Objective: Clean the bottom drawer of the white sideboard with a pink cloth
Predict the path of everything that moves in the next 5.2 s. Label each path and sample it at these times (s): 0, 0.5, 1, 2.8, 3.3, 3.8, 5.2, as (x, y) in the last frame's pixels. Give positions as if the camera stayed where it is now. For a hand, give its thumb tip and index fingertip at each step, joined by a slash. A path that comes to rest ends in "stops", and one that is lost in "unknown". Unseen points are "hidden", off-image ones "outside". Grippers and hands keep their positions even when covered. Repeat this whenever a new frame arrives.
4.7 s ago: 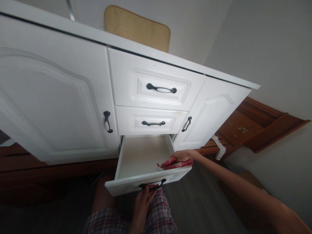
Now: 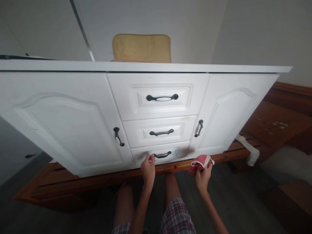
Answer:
pink cloth: (200, 163) (201, 192) hidden (198, 124) (143, 143) (137, 132) (149, 135)
white drawer with black handle: (161, 132) (160, 131) (161, 131) (171, 181) (170, 183) (171, 185) (176, 178)
left hand: (154, 153)/(155, 157) (162, 136)/(163, 132) (162, 135)/(163, 133) (169, 193)/(175, 184) (169, 196)/(174, 188) (170, 198)/(175, 189) (170, 196)/(174, 186)
right hand: (198, 165)/(199, 160) (201, 195)/(201, 189) unknown

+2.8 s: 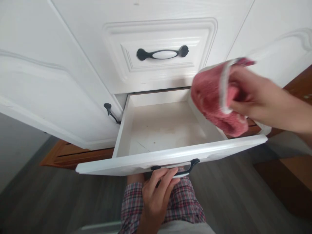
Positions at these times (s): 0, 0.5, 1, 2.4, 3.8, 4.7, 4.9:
pink cloth: (217, 96) (142, 121) (135, 109) (148, 113) (173, 111) (181, 125) (183, 128)
white drawer with black handle: (173, 162) (172, 163) (173, 165) (179, 160) stops
left hand: (171, 177)/(177, 169) (171, 179)/(177, 171) (172, 180)/(177, 171) (171, 181)/(177, 170) (168, 182)/(176, 169) (167, 181)/(177, 169) (168, 184)/(177, 170)
right hand: (216, 90)/(208, 86) (148, 112)/(148, 107) (133, 113)/(132, 104) (149, 116)/(143, 113) (172, 115)/(165, 113) unknown

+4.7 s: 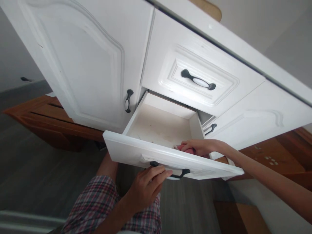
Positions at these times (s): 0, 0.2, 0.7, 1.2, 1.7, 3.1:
pink cloth: (182, 137) (184, 141) (134, 136) (149, 103) (164, 109) hidden

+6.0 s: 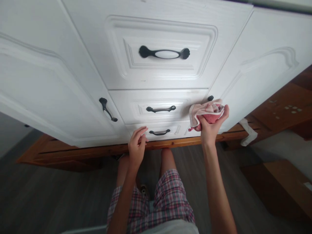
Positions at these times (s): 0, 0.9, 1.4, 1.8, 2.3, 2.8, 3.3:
pink cloth: (206, 114) (122, 94) (141, 116) (186, 114) (199, 86) (199, 89) (190, 102)
left hand: (144, 134)/(148, 130) (140, 167)/(145, 166) (128, 172)/(132, 171) (132, 171)/(135, 169) (133, 170)/(137, 168) (142, 136)/(147, 134) (148, 143)/(153, 141)
right hand: (197, 115)/(224, 103) (111, 108)/(111, 95) (143, 123)/(137, 119) (182, 119)/(181, 114) (188, 94)/(194, 85) (191, 97)/(194, 86) (184, 108)/(186, 98)

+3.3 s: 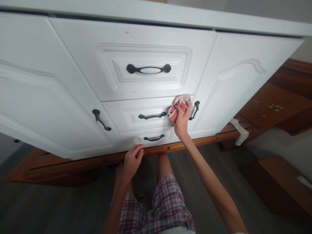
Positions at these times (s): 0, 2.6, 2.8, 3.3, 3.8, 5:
pink cloth: (179, 107) hidden (137, 163) (138, 143) hidden (162, 131)
white drawer with black handle: (153, 137) (153, 177) (152, 177) (156, 176) stops
left hand: (142, 149)/(147, 147) (159, 186)/(163, 180) stops

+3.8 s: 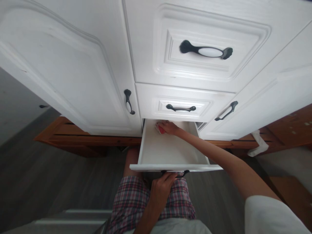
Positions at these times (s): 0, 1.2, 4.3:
pink cloth: hidden (179, 125) (170, 159)

